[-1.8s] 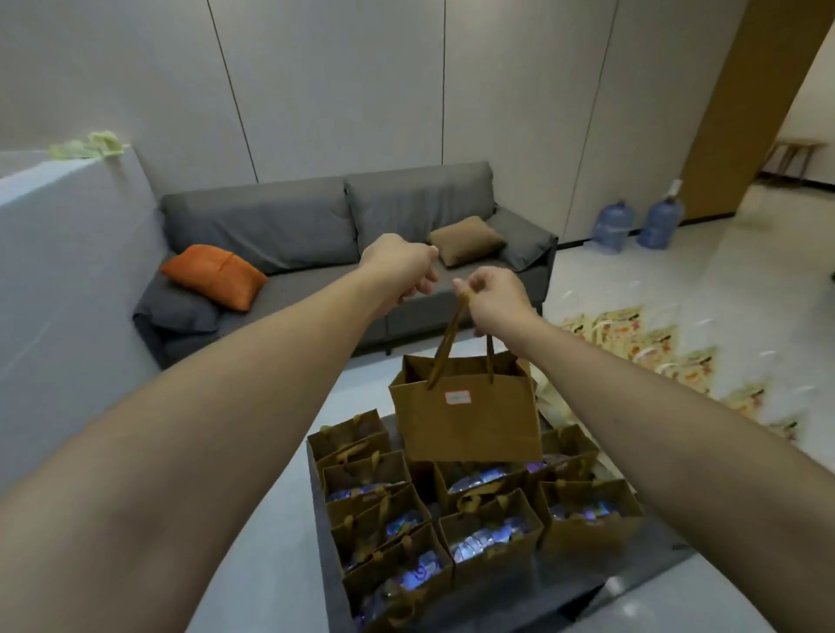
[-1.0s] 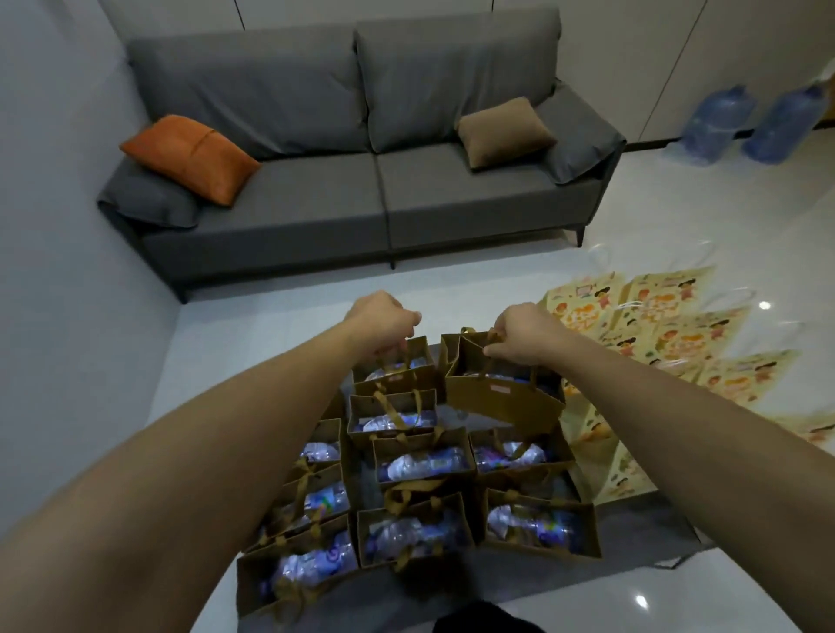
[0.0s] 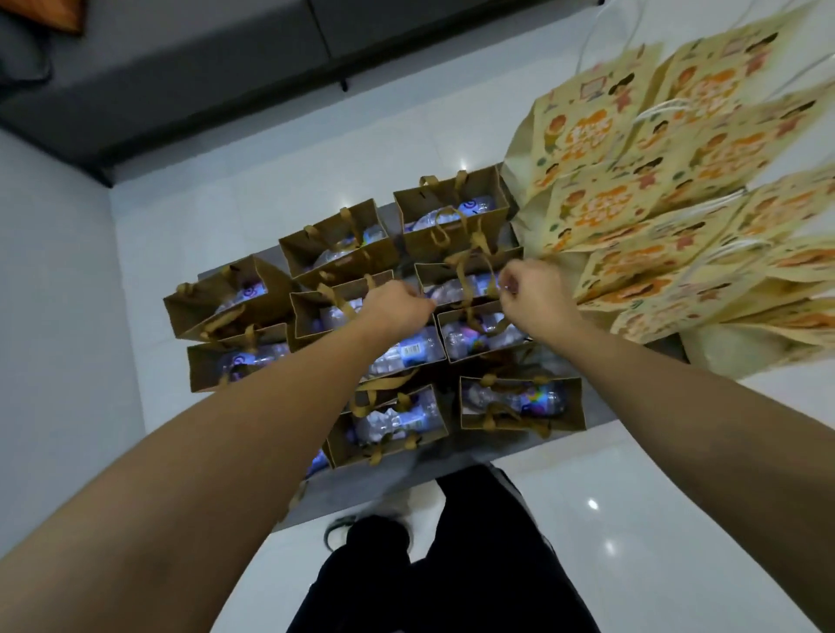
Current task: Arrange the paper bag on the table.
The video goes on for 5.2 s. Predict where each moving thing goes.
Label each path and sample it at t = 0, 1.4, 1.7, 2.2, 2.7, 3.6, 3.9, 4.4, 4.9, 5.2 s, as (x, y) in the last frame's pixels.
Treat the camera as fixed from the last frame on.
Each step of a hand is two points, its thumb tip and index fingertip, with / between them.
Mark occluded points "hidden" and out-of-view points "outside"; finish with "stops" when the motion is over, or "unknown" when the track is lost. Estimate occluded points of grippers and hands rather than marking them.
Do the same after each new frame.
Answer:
brown paper bag with water bottle: (483, 333) (493, 334) (529, 352) (445, 362) (170, 409) (500, 369) (524, 346) (502, 345) (498, 336) (508, 336)
left hand: (433, 296)/(425, 312) (482, 334)/(482, 337) (467, 330)/(471, 324) (343, 325)/(354, 311) outside/(16, 372) (426, 369)/(421, 383) (436, 339)/(437, 344) (438, 336)/(442, 343) (391, 360)/(399, 360) (340, 405)/(347, 409)
right hand: (507, 293)/(506, 291) (512, 330)/(521, 339) (523, 319)/(534, 318) (396, 291)/(363, 336) outside (522, 341)/(511, 355) (550, 323)/(542, 332) (506, 338)/(516, 343) (484, 337)/(473, 329) (425, 388)/(418, 380)

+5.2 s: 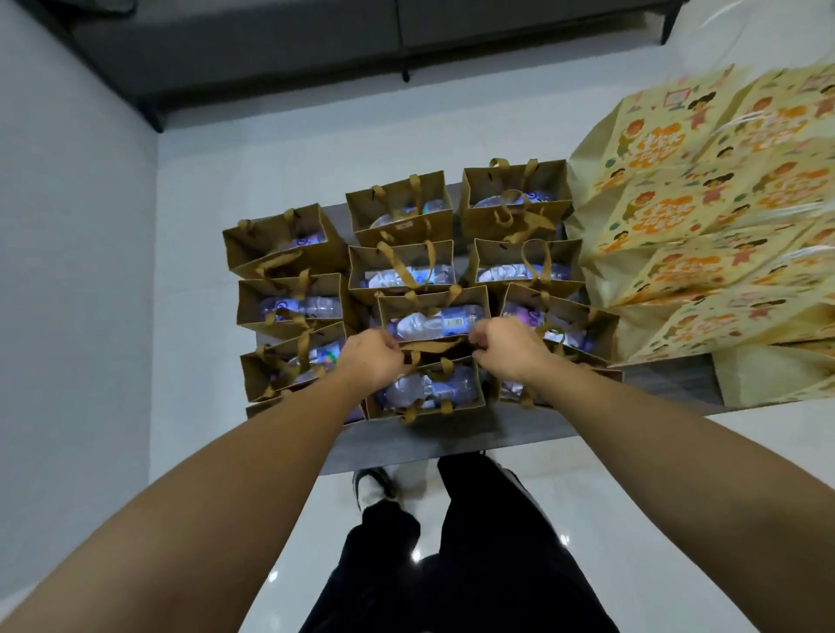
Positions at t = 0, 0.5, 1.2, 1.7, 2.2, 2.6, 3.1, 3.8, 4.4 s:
brown paper bag with water bottle: (401, 209) (401, 209) (401, 209) (398, 206) (379, 144) (265, 103) (291, 449) (374, 620) (360, 543)
left hand: (396, 351)/(401, 357) (365, 335)/(371, 332) (377, 252)/(378, 248) (378, 254)/(379, 252) (345, 153)/(312, 106) outside (207, 358)/(192, 348) (338, 599)/(333, 561) (298, 488)/(287, 451)
right hand: (477, 352)/(469, 343) (445, 304)/(438, 291) (438, 228)/(400, 199) (403, 201)/(408, 207) (328, 26)/(343, 61) outside (160, 335)/(201, 337) (333, 574)/(332, 583) (341, 543)/(355, 538)

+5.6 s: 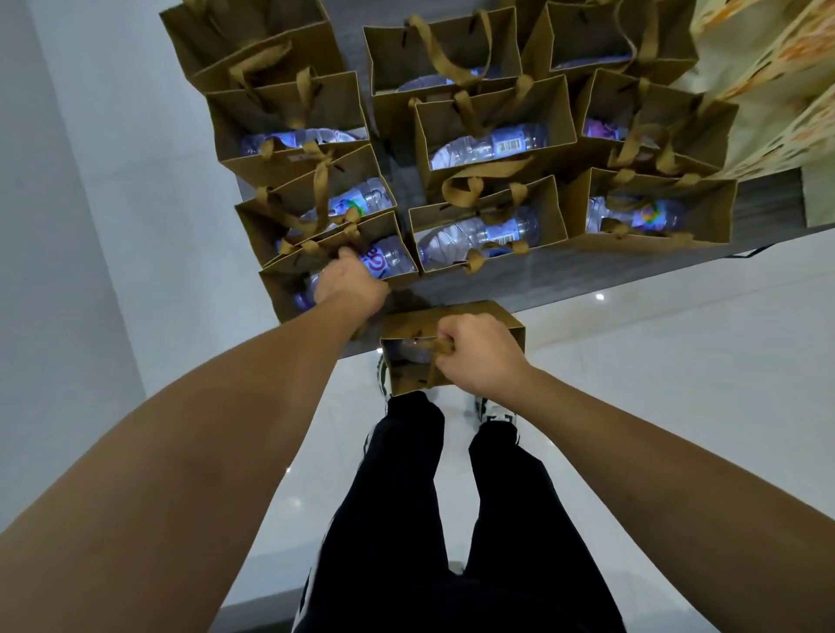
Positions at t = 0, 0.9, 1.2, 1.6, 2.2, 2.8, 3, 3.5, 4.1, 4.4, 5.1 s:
brown paper bag with water bottle: (450, 347) (453, 338) (454, 341) (471, 357) (368, 364) (340, 292) stops
brown paper bag with water bottle: (339, 270) (348, 275) (327, 322) (239, 474) (243, 571) (232, 512) (228, 523) outside outside outside outside
brown paper bag with water bottle: (250, 37) (250, 37) (250, 37) (250, 37) (250, 37) (250, 37) (250, 37) (250, 37) (250, 37) (250, 37) (260, 15)
left hand: (386, 284)/(355, 254) (358, 288)/(340, 275) (318, 304)/(305, 310) (116, 455)/(117, 426) (242, 533)/(180, 543) (222, 518)/(206, 529) (191, 525)/(193, 532) outside unknown
right hand: (438, 352)/(448, 357) (443, 354)/(455, 363) (448, 364)/(459, 370) (461, 420)/(464, 460) (346, 395)/(334, 406) (306, 310)/(305, 304) (286, 313)/(280, 294) outside/(39, 312) unknown

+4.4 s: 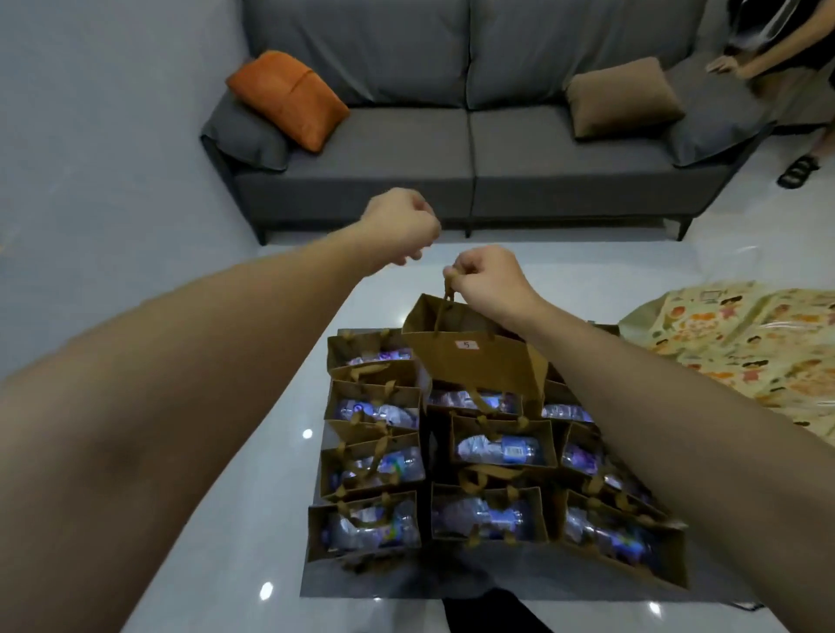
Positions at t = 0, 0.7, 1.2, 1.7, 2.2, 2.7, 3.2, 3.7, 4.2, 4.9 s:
brown paper bag with water bottle: (373, 410) (373, 410) (373, 410) (373, 410) (373, 410) (373, 410) (373, 410) (373, 410) (373, 398) (377, 392)
left hand: (432, 224)/(436, 217) (366, 341)/(368, 342) (337, 349)/(317, 340) (335, 335)/(340, 341) (333, 338)/(338, 344) (334, 340)/(335, 342) (338, 333)/(340, 338) (343, 357)/(335, 364) (325, 392)/(327, 403) (363, 384)/(361, 373)
right hand: (447, 265)/(445, 284) (475, 320)/(466, 323) (408, 337)/(412, 331) (478, 337)/(472, 339) (479, 330)/(474, 327) (411, 333)/(418, 331) (417, 336)/(424, 333) (411, 353)/(416, 363) (415, 396)/(414, 404) (464, 403)/(464, 399)

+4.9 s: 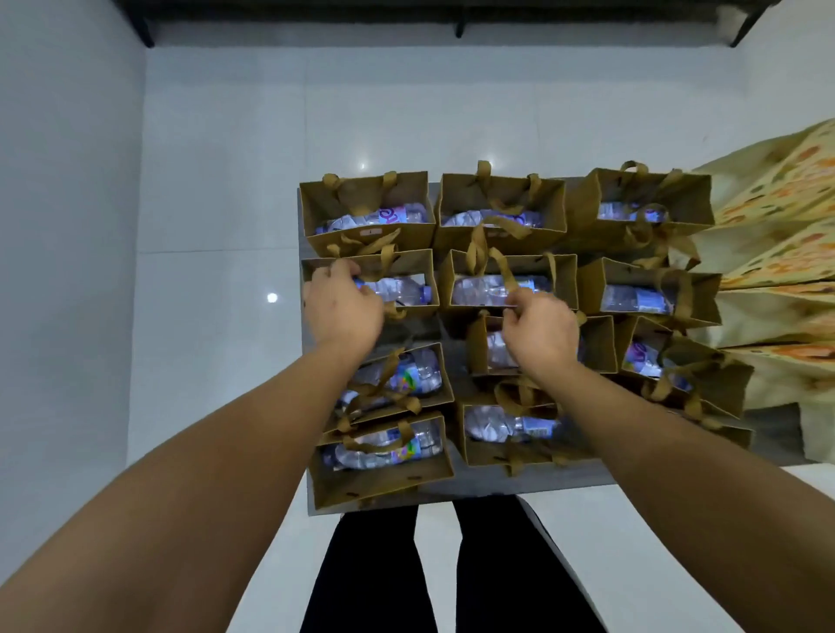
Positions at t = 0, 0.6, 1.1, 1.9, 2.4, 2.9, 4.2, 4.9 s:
brown paper bag with water bottle: (509, 283) (531, 279) (531, 273) (533, 284) stops
left hand: (360, 283)/(354, 265) (481, 299)/(476, 302) (482, 279)/(480, 283) (510, 350)/(502, 353) (518, 328)/(513, 335) (519, 330)/(511, 329) (519, 394)/(512, 394) (516, 373)/(510, 372)
right hand: (512, 305)/(508, 297) (568, 299)/(557, 294) (572, 284)/(556, 273) (579, 345)/(567, 341) (562, 354)/(558, 323) (582, 369)/(563, 345) (578, 452)/(562, 441) (558, 418)/(553, 405)

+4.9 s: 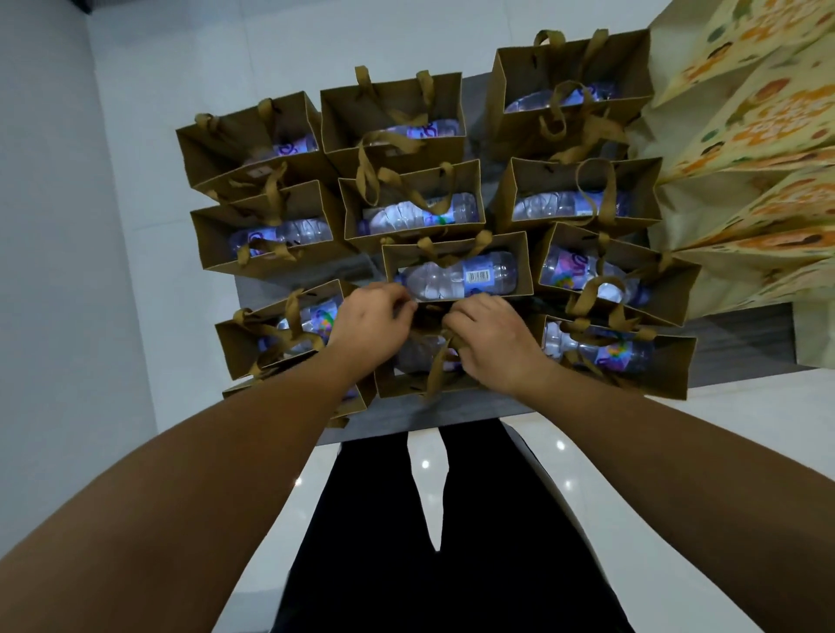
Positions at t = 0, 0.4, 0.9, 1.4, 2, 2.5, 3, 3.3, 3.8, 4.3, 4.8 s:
brown paper bag with water bottle: (412, 205) (419, 198) (415, 192) (417, 196) (419, 196) (415, 194) (426, 206) (407, 218) outside hidden outside
brown paper bag with water bottle: (431, 355) (437, 353) (437, 346) (439, 345) (439, 348) (441, 351) (433, 362) (436, 383) (414, 548) hidden (389, 217)
left hand: (411, 301)/(410, 300) (394, 225)/(397, 197) (492, 216)/(448, 191) (463, 247)/(430, 242) (481, 222)/(456, 228) (417, 228)/(424, 198) (417, 201)/(432, 211) (391, 132)/(411, 155) unknown
right hand: (462, 342)/(454, 329) (404, 322)/(423, 317) (409, 299)/(421, 300) (409, 299)/(423, 301) (414, 304)/(426, 309) (426, 310)/(437, 314) (415, 359)/(435, 372) (438, 390)/(449, 404) (464, 341)/(406, 462) unknown

